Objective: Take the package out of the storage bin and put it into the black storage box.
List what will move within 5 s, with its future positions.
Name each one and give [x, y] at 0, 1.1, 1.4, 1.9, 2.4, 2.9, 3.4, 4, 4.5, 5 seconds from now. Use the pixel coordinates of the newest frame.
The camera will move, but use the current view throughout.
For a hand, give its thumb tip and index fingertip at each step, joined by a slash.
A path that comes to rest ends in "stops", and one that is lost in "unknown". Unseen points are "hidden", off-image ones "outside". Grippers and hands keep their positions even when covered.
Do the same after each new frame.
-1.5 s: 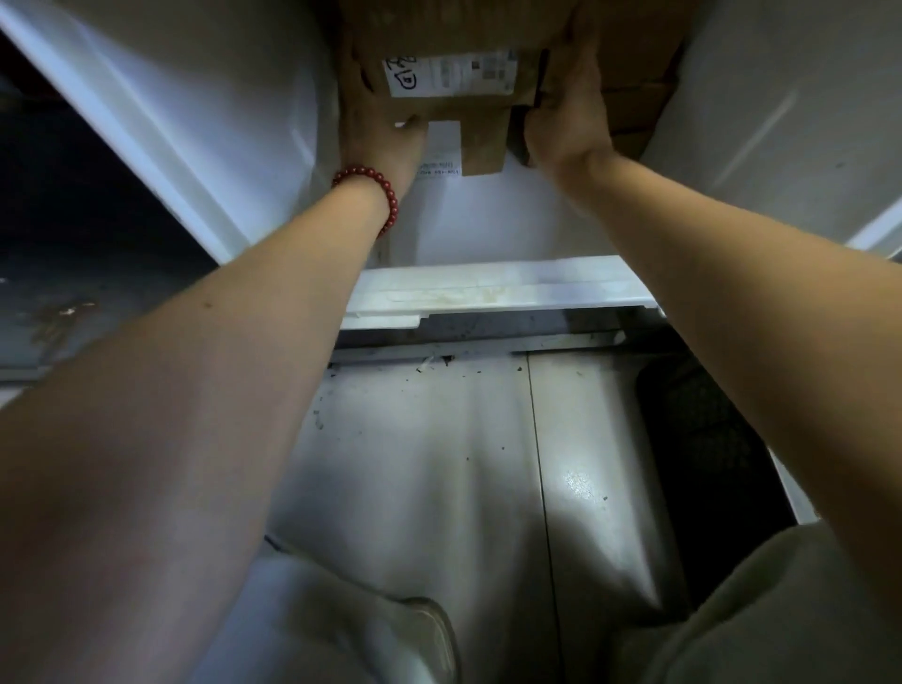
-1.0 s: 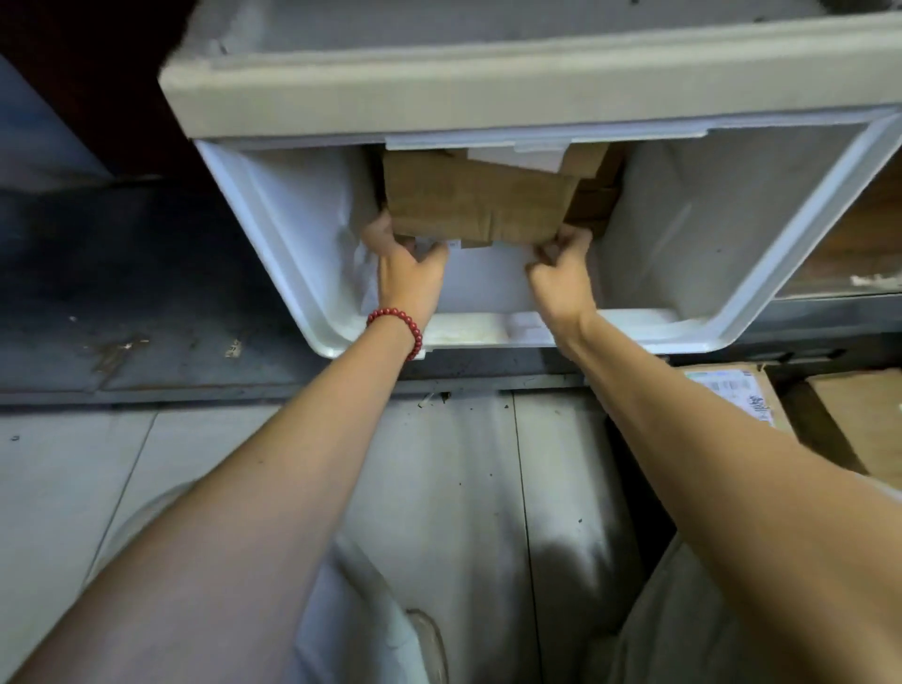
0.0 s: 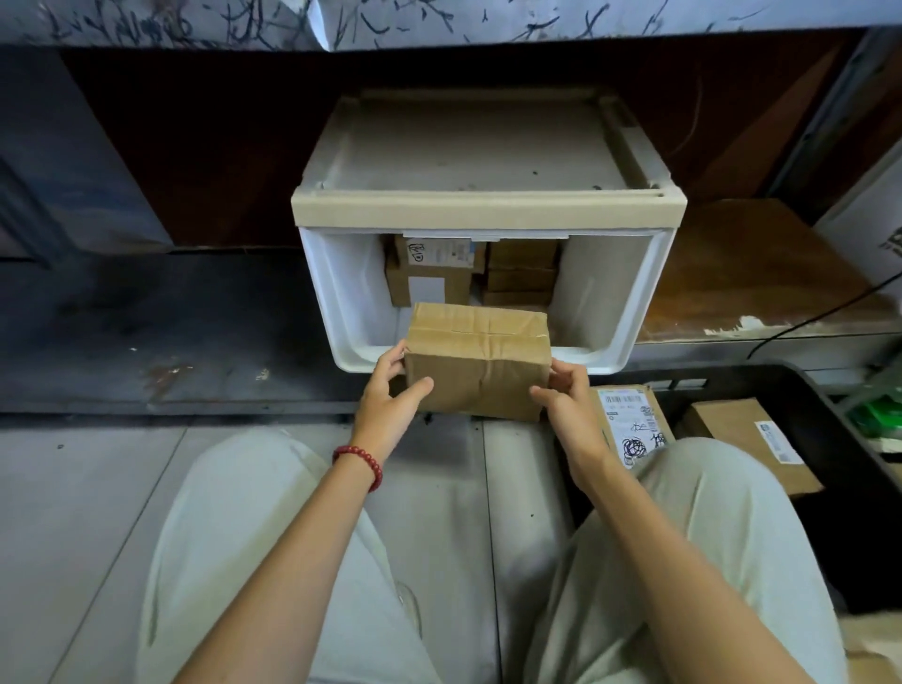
taped brown cardboard box with white shipping label: [478, 361] [481, 370] [481, 372] [479, 364] [481, 371] [626, 335] [821, 378] [794, 450] [747, 458] [737, 464]
left hand: [430, 373]/[405, 335] [441, 383]/[431, 355] [457, 376]/[427, 328] [426, 378]/[402, 338] [420, 366]/[404, 334] [571, 323]/[550, 289] [786, 354]/[747, 313] [786, 390]/[757, 365] [753, 401]/[727, 375] [738, 410]/[709, 380]
right hand: [533, 390]/[541, 364] [543, 353]/[537, 337] [552, 359]/[531, 366] [574, 349]/[529, 363] [552, 340]/[524, 349] [737, 311]/[698, 321] outside outside/[898, 489] [825, 478]/[883, 491] [802, 475]/[842, 491]

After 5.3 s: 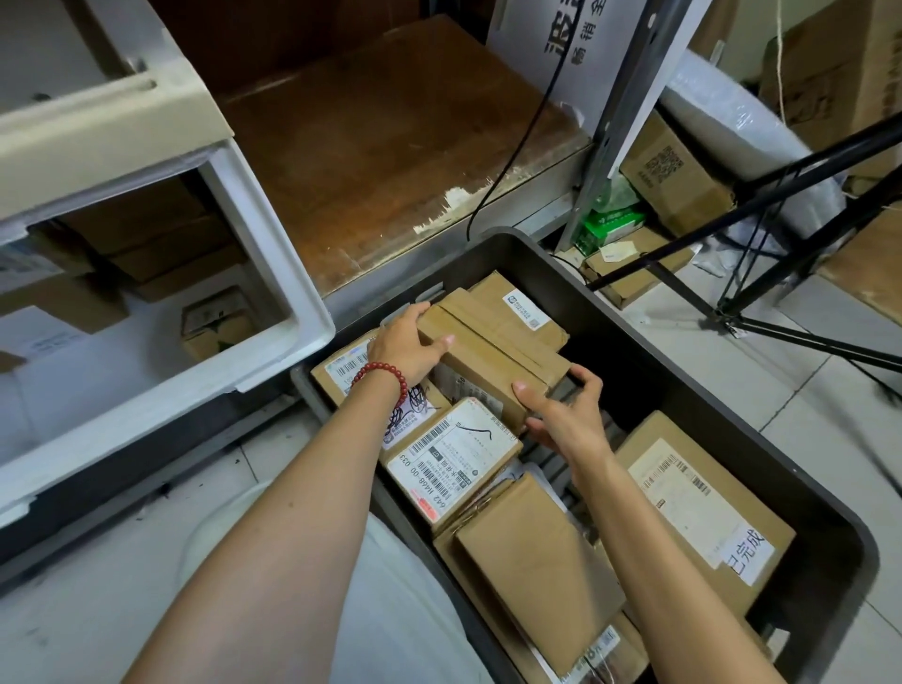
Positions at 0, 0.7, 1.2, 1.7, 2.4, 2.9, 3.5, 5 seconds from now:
taped brown cardboard box with white shipping label: [492, 355] [471, 345] [469, 336] [448, 333] [468, 340] stops
small cardboard box with white label and green mark: [218, 323] [218, 323] [218, 323] [218, 323] [218, 323] [218, 323] [218, 323] [82, 408]
left hand: [453, 335]/[428, 301] [431, 329]/[410, 295] [435, 327]/[418, 301] [383, 371]/[363, 333] outside [35, 455]/[1, 400] [121, 375]/[92, 340] outside
right hand: [513, 386]/[560, 368] [492, 389]/[546, 362] [481, 371]/[540, 350] [441, 383]/[484, 335] outside/[52, 428] [123, 436]/[182, 364] [178, 355]/[218, 306] [137, 501]/[89, 383]

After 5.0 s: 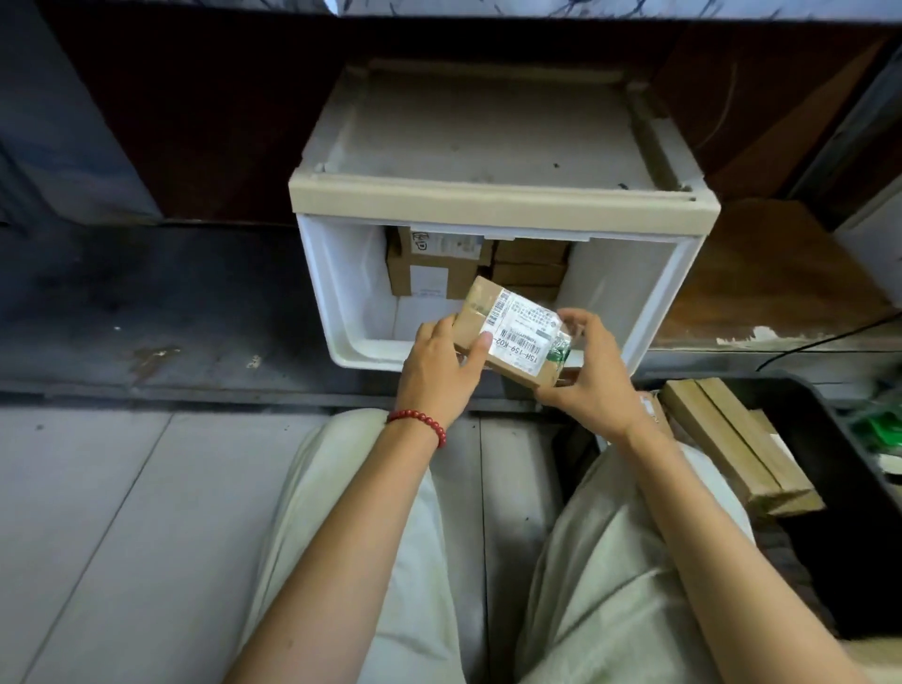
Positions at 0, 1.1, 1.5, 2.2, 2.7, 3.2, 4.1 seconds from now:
small cardboard box with white label and green mark: [513, 333] [503, 327] [488, 325] [499, 315] [517, 326] [743, 371] [848, 469]
left hand: [485, 329]/[463, 312] [489, 341]/[452, 304] [481, 326]/[438, 305] [486, 329]/[442, 299] [485, 326]/[466, 298] [703, 358]/[675, 321] [804, 411]/[796, 389]
right hand: [537, 393]/[558, 321] [540, 362]/[570, 324] [532, 350]/[550, 303] [519, 361]/[562, 304] [552, 332]/[568, 331] [809, 387]/[824, 365] [868, 496]/outside

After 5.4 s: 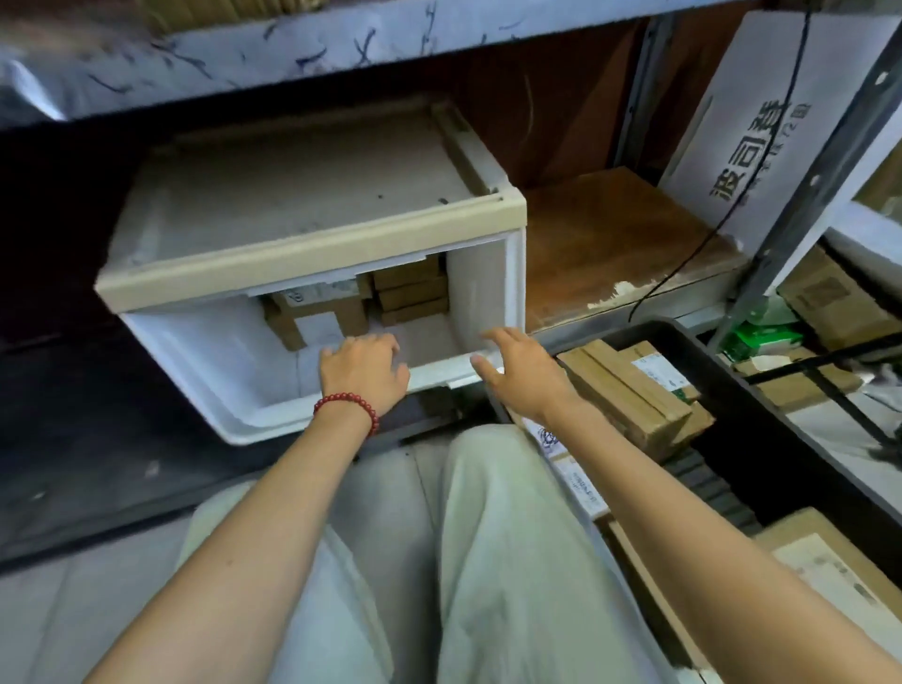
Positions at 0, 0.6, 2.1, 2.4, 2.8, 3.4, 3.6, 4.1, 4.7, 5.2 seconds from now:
cardboard box with blue-patched label and handwriting: [320, 295] [320, 295] [327, 301] [344, 328] [340, 336] [389, 345] [417, 347] [450, 365] [360, 369] [360, 374]
left hand: [402, 359]/[396, 345] [240, 405]/[223, 373] [303, 323]/[288, 310] [310, 351]/[297, 341] [300, 352]/[303, 341] [333, 312]/[311, 318] [351, 319]/[343, 301] [404, 341]/[399, 296] [233, 342]/[291, 366] [219, 336]/[290, 349]
right hand: [474, 355]/[482, 330] [347, 380]/[366, 335] [346, 314]/[377, 294] [361, 332]/[396, 320] [363, 348]/[400, 334] [427, 359]/[451, 368] [458, 369]/[483, 366] [489, 410]/[487, 397] [434, 384]/[427, 361] [432, 336]/[410, 316]

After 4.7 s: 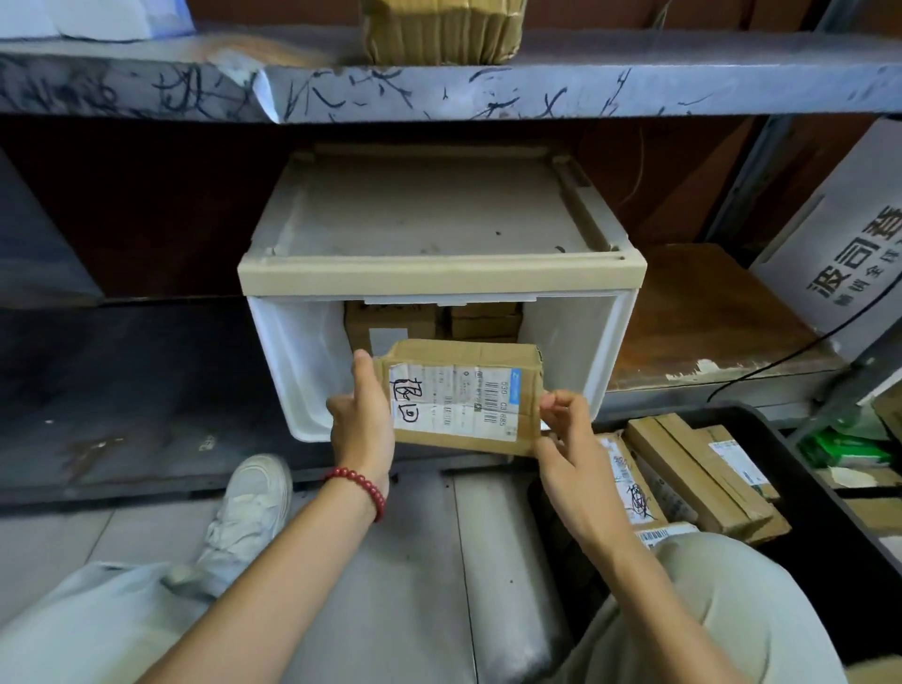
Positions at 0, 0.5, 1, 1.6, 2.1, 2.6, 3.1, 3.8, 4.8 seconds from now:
cardboard box with blue-patched label and handwriting: [459, 398] [467, 402] [470, 395] [548, 381] [821, 399] [848, 478] [758, 444] stops
left hand: [359, 347]/[385, 379] [344, 338]/[395, 363] [394, 348]/[401, 352] [530, 331]/[492, 309] [816, 382]/[763, 334] [847, 438]/[814, 396] [755, 458]/[753, 422] [696, 441]/[681, 400] [368, 400]/[359, 351]
right hand: [530, 428]/[531, 404] [545, 381]/[527, 357] [557, 399]/[533, 407] [615, 366]/[625, 367] outside outside [806, 478]/[835, 466] [765, 473]/[792, 440] [417, 409]/[434, 361]

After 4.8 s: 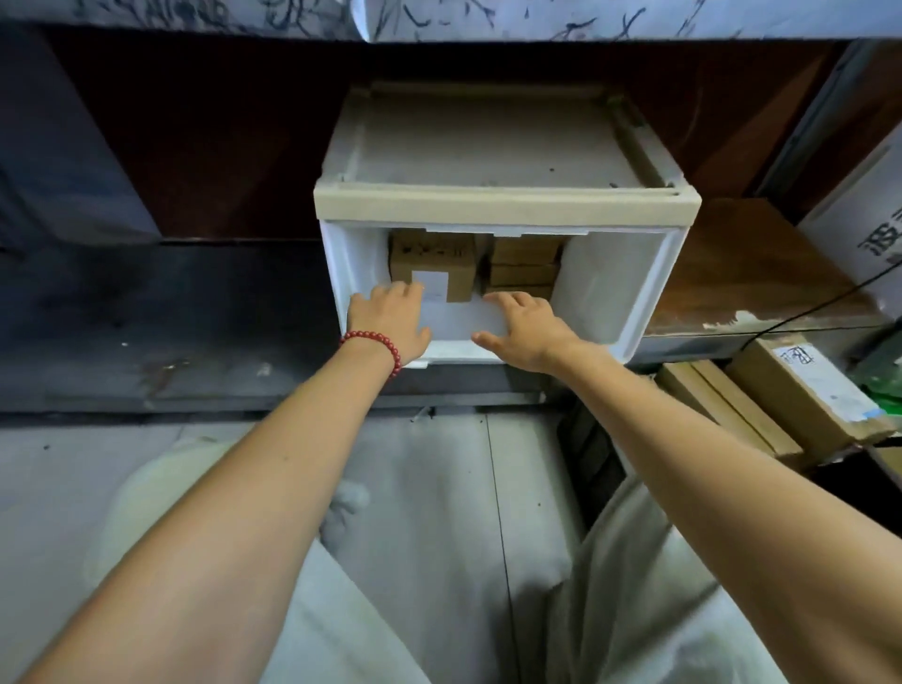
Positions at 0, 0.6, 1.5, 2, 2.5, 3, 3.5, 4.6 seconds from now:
cardboard box with printed handling symbols: [433, 267] [433, 267] [445, 278] [462, 292] [495, 331] [485, 329] [487, 340] [455, 351]
left hand: [426, 321]/[417, 277] [436, 307]/[430, 270] [429, 259]/[407, 263] [436, 254]/[397, 263] [486, 304]/[458, 292] [473, 306]/[438, 270] [470, 324]/[424, 303] [455, 360]/[389, 350]
right hand: [471, 330]/[486, 290] [453, 299]/[464, 266] [478, 275]/[495, 280] [510, 255]/[537, 271] [562, 337]/[557, 328] [546, 335]/[548, 333] [541, 353]/[546, 344] [518, 376]/[525, 303]

